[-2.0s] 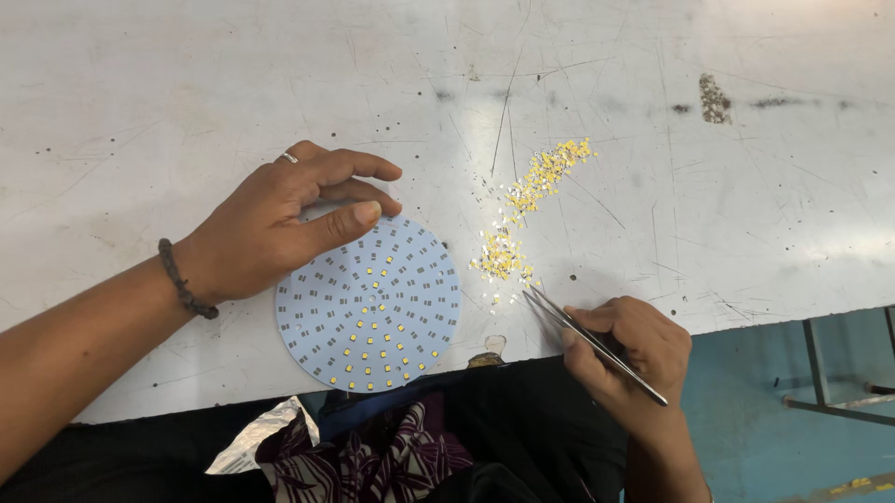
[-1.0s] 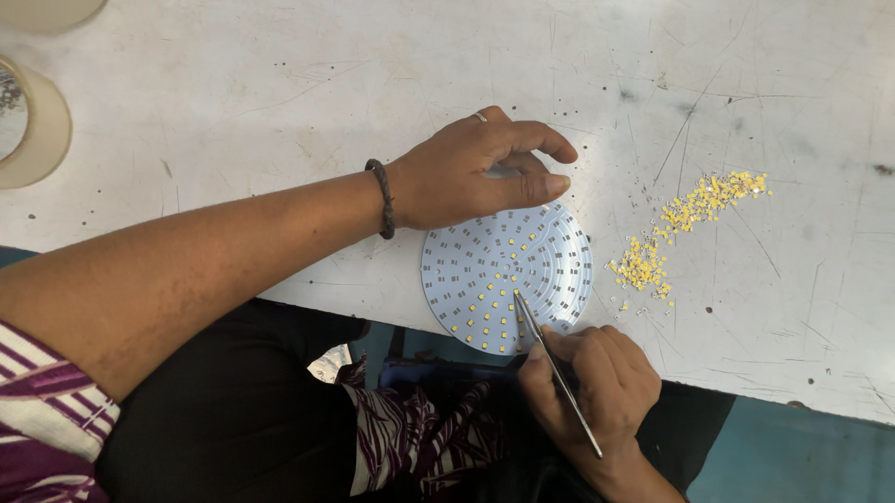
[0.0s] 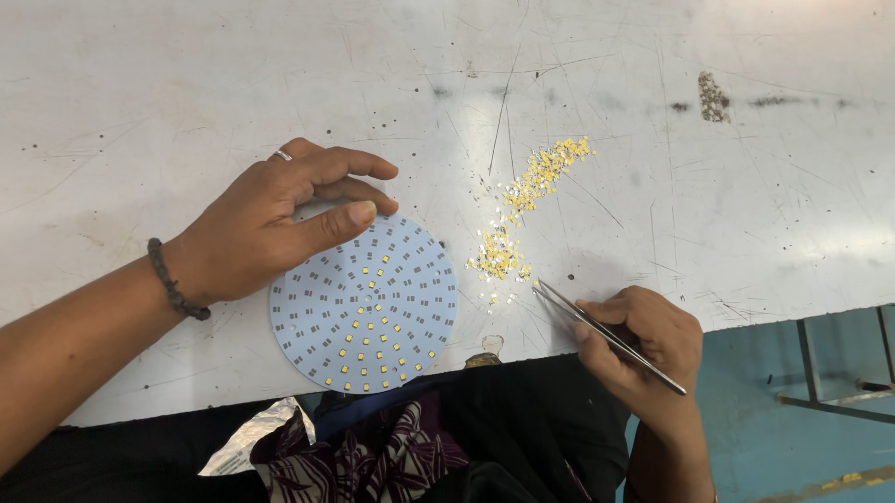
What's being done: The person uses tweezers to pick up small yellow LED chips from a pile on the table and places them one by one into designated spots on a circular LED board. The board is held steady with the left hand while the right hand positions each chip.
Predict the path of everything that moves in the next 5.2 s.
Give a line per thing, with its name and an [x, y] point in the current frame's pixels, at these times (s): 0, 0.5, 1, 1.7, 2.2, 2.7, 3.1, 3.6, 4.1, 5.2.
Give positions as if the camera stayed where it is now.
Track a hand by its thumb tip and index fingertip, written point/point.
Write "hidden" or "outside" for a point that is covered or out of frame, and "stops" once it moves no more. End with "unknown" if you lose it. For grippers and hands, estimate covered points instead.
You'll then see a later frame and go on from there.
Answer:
metal tweezers: [611, 338] [612, 334] [552, 355] [464, 339] [464, 341] [577, 319] [536, 324] [536, 316] [538, 323] [475, 352]
round pale blue LED board: [364, 302] [364, 300] [356, 310] [355, 322] [358, 327] [344, 326] [343, 327] [343, 327] [344, 329] [351, 327]
small yellow LED chip: hidden [537, 279] [464, 309] [373, 317] [377, 318] hidden hidden hidden hidden hidden
small yellow LED chip: hidden hidden hidden hidden hidden hidden hidden [459, 270] [454, 279] [393, 322]
left hand: [368, 215]/[388, 181] [367, 213]/[387, 181] [371, 218]/[388, 183] [380, 217]/[394, 175] [379, 221]/[391, 181] [360, 221]/[379, 186] [356, 225]/[379, 186] [356, 229]/[379, 188] [359, 228]/[378, 190] [367, 228]/[382, 188]
right hand: [577, 319]/[591, 311] [583, 315]/[593, 309] [520, 337]/[525, 328] [430, 343]/[430, 323] [435, 344]/[435, 327] [543, 297]/[545, 287] [509, 312]/[515, 302] [508, 308]/[514, 291] [505, 312]/[509, 298] [446, 354]/[451, 333]

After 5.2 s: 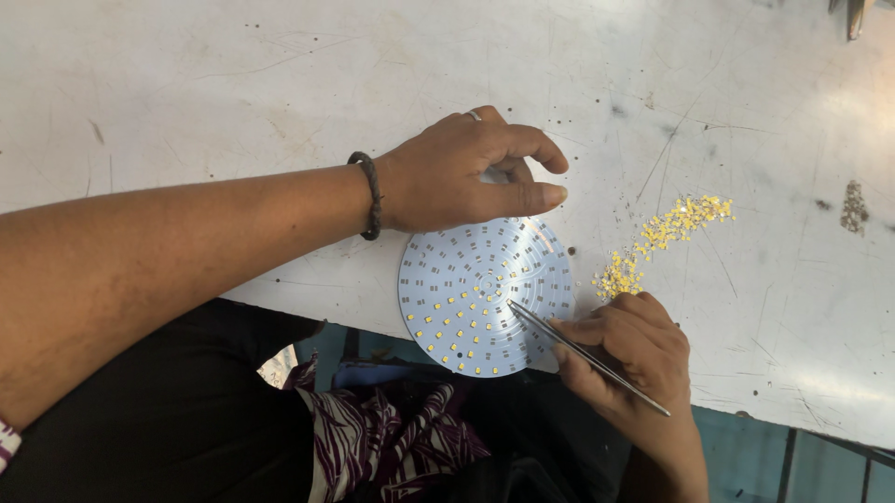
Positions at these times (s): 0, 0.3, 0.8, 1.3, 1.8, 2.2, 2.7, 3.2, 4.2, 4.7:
metal tweezers: [589, 358] [681, 351] [660, 356] [661, 359] [620, 362] [625, 341] [616, 335] [709, 367] [653, 379] [630, 332]
small yellow LED chip: hidden hidden hidden [590, 291] [535, 303] [527, 300] [523, 299] hidden hidden hidden
small yellow LED chip: hidden hidden hidden hidden hidden hidden hidden hidden [584, 305] [536, 298]
right hand: [555, 350]/[568, 332] [651, 325]/[660, 315] [632, 336]/[641, 324] [631, 335]/[639, 326] [584, 350]/[597, 332] [587, 344]/[592, 316] [581, 346]/[582, 311] [691, 335]/[694, 327] [615, 357]/[625, 343] [602, 339]/[596, 320]

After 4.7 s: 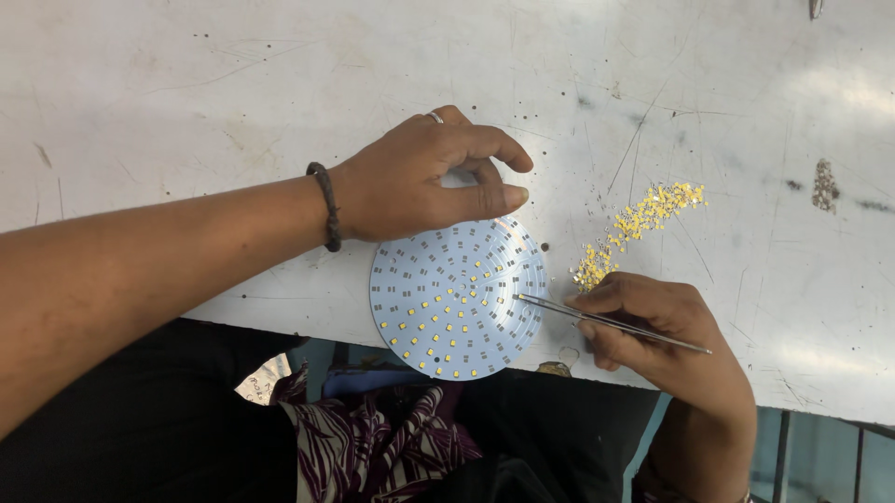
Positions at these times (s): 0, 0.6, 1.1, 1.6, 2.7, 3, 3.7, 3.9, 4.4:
metal tweezers: [614, 324] [646, 336] [674, 377] [655, 373] [664, 374] [665, 372] [633, 334] [621, 330] [639, 338]
small yellow LED chip: hidden hidden hidden hidden [585, 312] [585, 311] [536, 307] [522, 307] hidden
right hand: [586, 332]/[579, 314] [607, 326]/[606, 308] [646, 347]/[654, 345] [620, 361]/[630, 344] [628, 357]/[639, 343] [629, 354]/[639, 347] [604, 344]/[596, 321] [594, 345]/[588, 319] [601, 334]/[602, 319]

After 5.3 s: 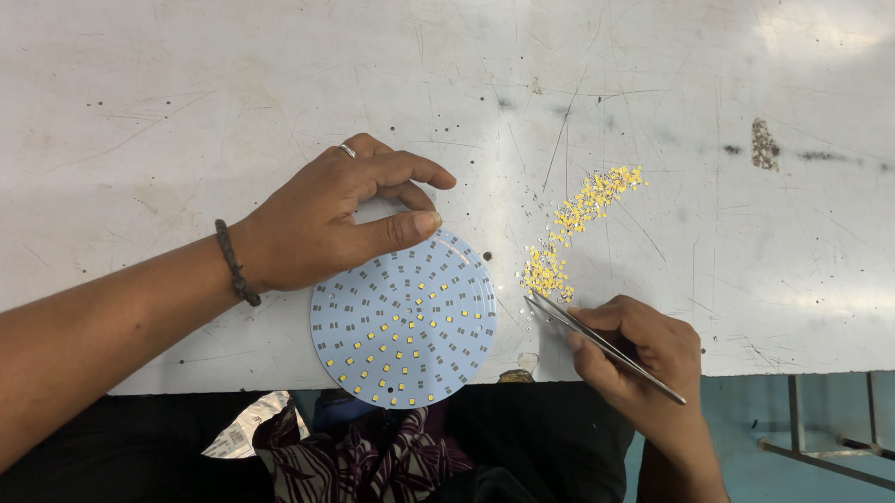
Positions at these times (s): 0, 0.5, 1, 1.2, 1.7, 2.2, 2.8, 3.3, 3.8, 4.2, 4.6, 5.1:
metal tweezers: [606, 348] [606, 350] [596, 335] [589, 322] [590, 324] [575, 339] [570, 339] [634, 417] [689, 219] [663, 232] [688, 297] [619, 364]
small yellow LED chip: hidden [525, 297] [496, 317] [489, 315] [493, 315] [478, 316] [476, 317] hidden hidden hidden hidden hidden
left hand: [433, 235]/[447, 194] [432, 233]/[447, 193] [437, 231]/[448, 193] [436, 233]/[447, 192] [438, 234]/[446, 193] [437, 233]/[446, 195] [437, 233]/[444, 196] [434, 235]/[446, 196] [435, 241]/[447, 204] [445, 252]/[460, 202] [450, 259]/[460, 210] [448, 255]/[463, 201]
right hand: [575, 333]/[582, 321] [574, 335]/[581, 325] [567, 346]/[560, 325] [564, 341]/[558, 320] [567, 338]/[562, 318] [538, 344]/[545, 326] [531, 344]/[538, 328] [617, 437]/[602, 422] [673, 211]/[658, 216] [643, 221]/[634, 219] [676, 289]/[660, 282] [618, 368]/[595, 361]

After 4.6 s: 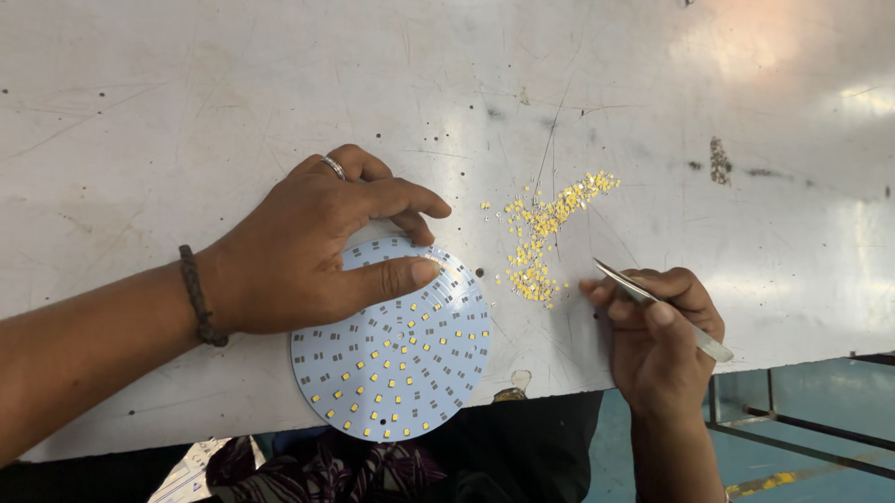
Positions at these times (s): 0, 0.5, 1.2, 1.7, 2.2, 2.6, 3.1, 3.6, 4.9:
metal tweezers: [663, 309] [607, 387] [637, 232] [648, 330] [572, 363] [570, 361] [605, 357] [654, 308] [615, 349]
small yellow LED chip: hidden hidden hidden hidden hidden [491, 308] [507, 340] [640, 293] [480, 345]
right hand: [651, 301]/[635, 292] [607, 392]/[581, 383] [622, 218]/[617, 222] [631, 321]/[617, 309] [539, 353]/[547, 338] [539, 356]/[545, 336] [582, 359]/[577, 349] [682, 312]/[671, 326] [581, 344]/[586, 331]

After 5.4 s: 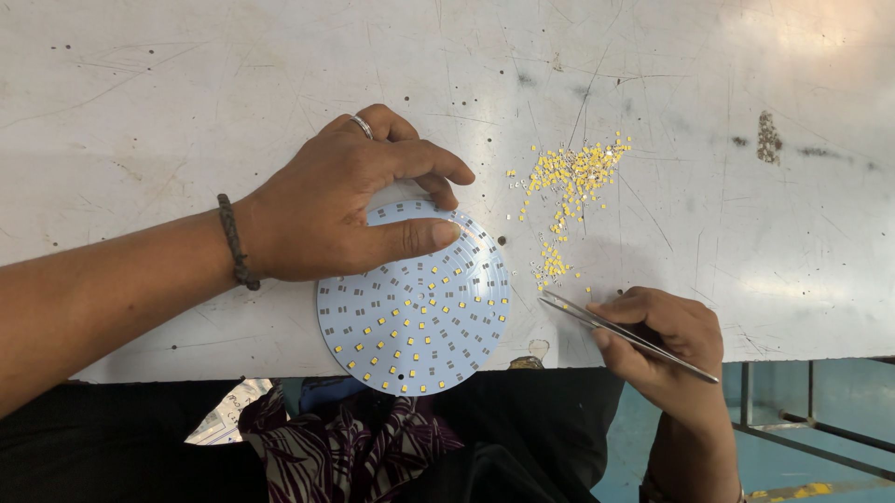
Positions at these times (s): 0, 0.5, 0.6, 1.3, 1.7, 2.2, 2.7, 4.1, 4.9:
metal tweezers: [629, 337] [590, 356] [587, 360] [635, 343] [625, 343] [573, 352] [618, 334] [617, 317] [539, 373]
small yellow LED chip: [541, 292] [488, 323] stops
small yellow LED chip: hidden hidden hidden hidden [539, 291] [470, 326] [471, 325] [471, 325] hidden
small yellow LED chip: hidden hidden hidden hidden hidden hidden hidden [535, 264] [456, 315]
right hand: [594, 330]/[603, 318] [559, 354]/[569, 343] [552, 355]/[565, 344] [598, 328]/[602, 319] [587, 329]/[592, 317] [538, 354]/[547, 338] [570, 321]/[569, 310] [587, 304]/[590, 290] [503, 358]/[518, 346]

